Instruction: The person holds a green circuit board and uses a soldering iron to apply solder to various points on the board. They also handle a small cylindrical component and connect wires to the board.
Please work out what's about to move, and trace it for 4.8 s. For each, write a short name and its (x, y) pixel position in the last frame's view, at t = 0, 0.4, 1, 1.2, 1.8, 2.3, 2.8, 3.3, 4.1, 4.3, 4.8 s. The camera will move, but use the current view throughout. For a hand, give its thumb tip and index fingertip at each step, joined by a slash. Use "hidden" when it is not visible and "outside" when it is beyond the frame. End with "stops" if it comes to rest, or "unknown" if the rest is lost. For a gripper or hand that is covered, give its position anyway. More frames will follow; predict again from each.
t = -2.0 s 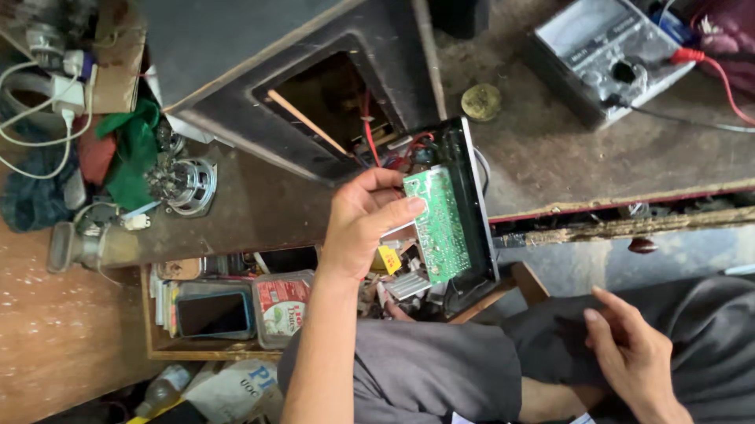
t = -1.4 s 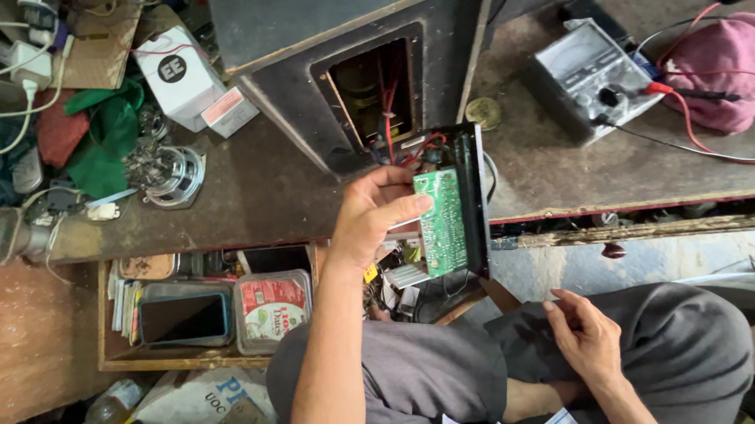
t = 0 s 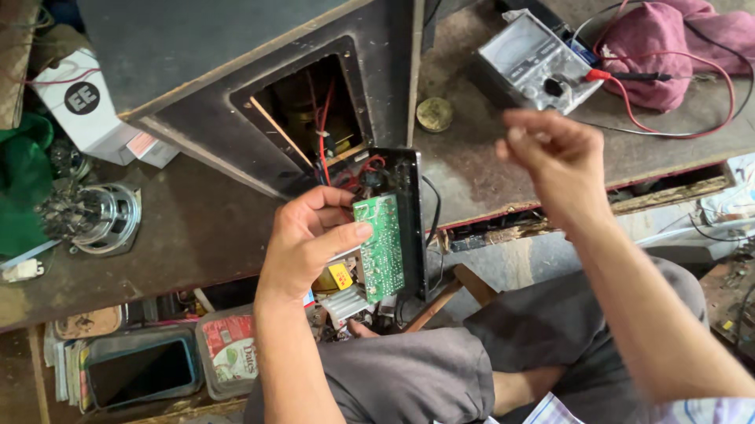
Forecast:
piece of solder wire: hidden hidden (460, 128) (455, 136) (457, 136) (466, 140) (402, 222) (396, 220) (396, 222) (396, 218) (474, 163)
right hand: (510, 133)/(506, 119) (507, 185)/(509, 173) (470, 138)/(472, 129) (462, 142)/(465, 133) (470, 146)/(473, 140) (480, 157)/(481, 156) (416, 233)/(420, 229) (406, 234)/(409, 227) (403, 237)/(407, 228) (405, 233)/(411, 226) (506, 173)/(492, 161)

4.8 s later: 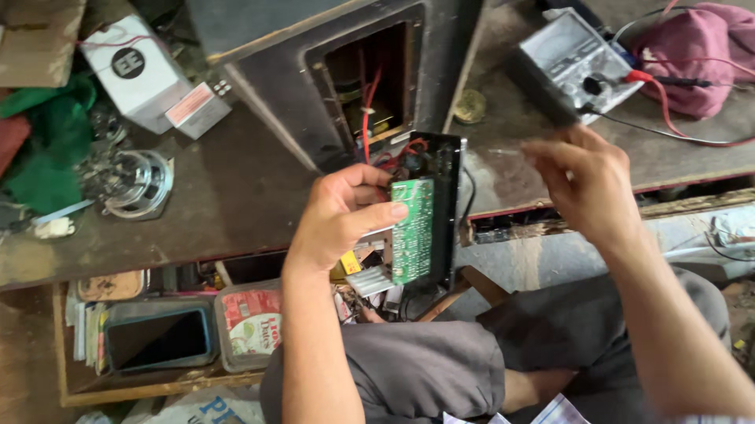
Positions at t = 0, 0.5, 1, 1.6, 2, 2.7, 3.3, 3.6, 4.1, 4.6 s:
green circuit board with black panel: (414, 230) (409, 227) (428, 224) (441, 217) (431, 228) (391, 248) stops
piece of solder wire: (506, 151) (535, 155) stops
yellow soldering iron: hidden hidden hidden (552, 257) (688, 252) (596, 180) (543, 162) (528, 158) (523, 159) (521, 184)
left hand: (397, 211)/(395, 190) (394, 209)/(391, 188) (405, 205)/(400, 184) (417, 212)/(407, 181) (414, 213)/(410, 188) (386, 234)/(388, 208) stops
right hand: (538, 161)/(525, 149) (571, 253)/(576, 245) (505, 213)/(502, 210) (555, 254)/(537, 258) (672, 314)/(725, 271) (614, 196)/(619, 184) (550, 162)/(552, 151) (539, 160)/(537, 150) (531, 160)/(531, 148) (531, 190)/(529, 176)

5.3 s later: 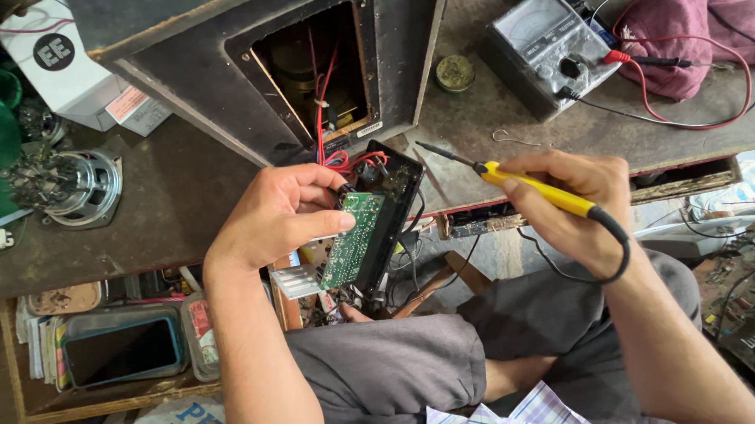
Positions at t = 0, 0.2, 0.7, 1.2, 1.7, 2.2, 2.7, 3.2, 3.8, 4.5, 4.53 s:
green circuit board with black panel: (355, 239) (355, 239) (354, 240) (354, 240) (353, 240) (355, 241) (394, 218) (402, 222) stops
yellow soldering iron: (497, 174) (503, 194) (508, 193) (518, 175) (509, 161) (530, 129) (646, 154) (593, 118) (524, 108) (622, 174) (625, 186)
left hand: (347, 223)/(351, 197) (347, 222)/(350, 194) (347, 224)/(351, 196) (347, 224)/(350, 198) (347, 225)/(350, 196) (347, 225)/(351, 195) (376, 203)/(374, 174) (385, 208)/(381, 177) stops
right hand: (511, 181)/(509, 166) (518, 201)/(516, 185) (525, 200)/(521, 184) (531, 181)/(530, 169) (522, 163)/(521, 151) (546, 131)/(540, 121) (673, 201)/(672, 172) (626, 144)/(622, 115) (542, 116)/(535, 98) (652, 223)/(649, 181) (650, 241)/(649, 197)

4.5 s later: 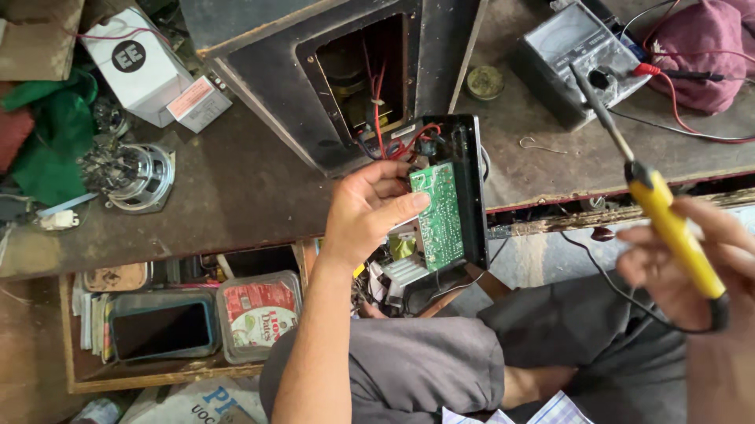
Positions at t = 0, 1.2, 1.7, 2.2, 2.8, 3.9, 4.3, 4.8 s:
yellow soldering iron: (651, 192) (520, 270) (518, 272) (520, 271) (527, 269) (531, 268) (537, 267) (542, 253)
right hand: (674, 243)/(674, 203) (532, 297)/(538, 267) (534, 292)/(524, 269) (536, 291)/(531, 266) (541, 291)/(541, 262) (543, 298)/(553, 266) (552, 293)/(559, 262) (562, 281)/(562, 245)

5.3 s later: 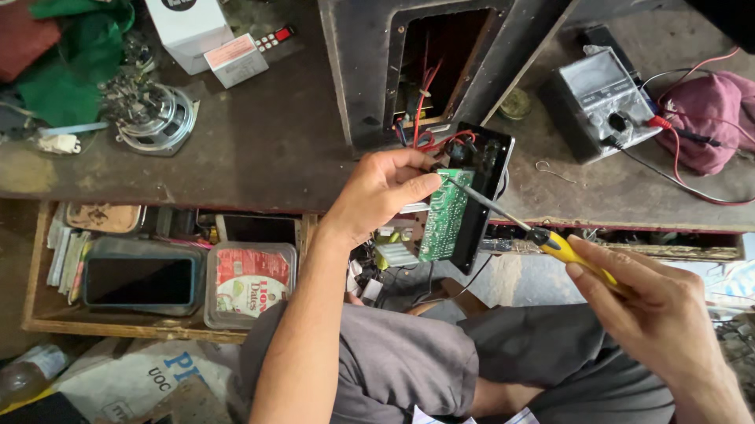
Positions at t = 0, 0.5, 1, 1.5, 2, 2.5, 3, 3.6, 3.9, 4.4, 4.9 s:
yellow soldering iron: (557, 246) (570, 231) (583, 223) (570, 223) (571, 224) (566, 229) (562, 238) (549, 257) (544, 261) (545, 258) (559, 251)
right hand: (580, 275)/(580, 240) (593, 256)/(591, 219) (613, 239)/(611, 209) (595, 241)/(592, 212) (595, 241)/(593, 212) (590, 254)/(586, 220) (585, 265)/(586, 230) (564, 283)/(573, 251) (555, 288)/(563, 258) (555, 284)/(565, 256) (574, 277)/(584, 245)

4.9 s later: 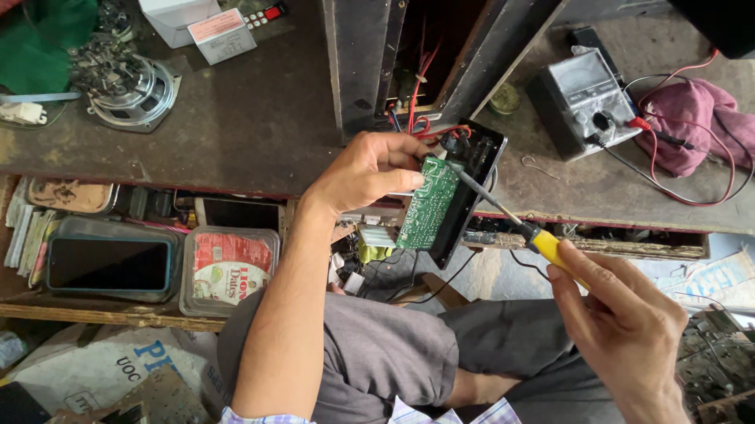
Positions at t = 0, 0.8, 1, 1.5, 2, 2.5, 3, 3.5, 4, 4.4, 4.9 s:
green circuit board with black panel: (429, 204) (424, 207) (423, 207) (422, 206) (424, 205) (452, 203) stops
yellow soldering iron: (545, 244) (552, 214) (555, 216) (550, 220) (532, 239) (563, 260) (538, 263) stops
left hand: (417, 181)/(432, 162) (413, 183)/(428, 164) (414, 184)/(428, 165) (414, 183)/(429, 163) (414, 183)/(424, 165) (432, 186)/(437, 155) (438, 186)/(442, 156) stops
right hand: (558, 270)/(569, 238) (576, 234)/(572, 203) (576, 230)/(576, 201) (573, 234)/(572, 207) (554, 267)/(558, 232) (570, 287)/(588, 257) (545, 293)/(559, 261) (545, 291)/(560, 261) stops

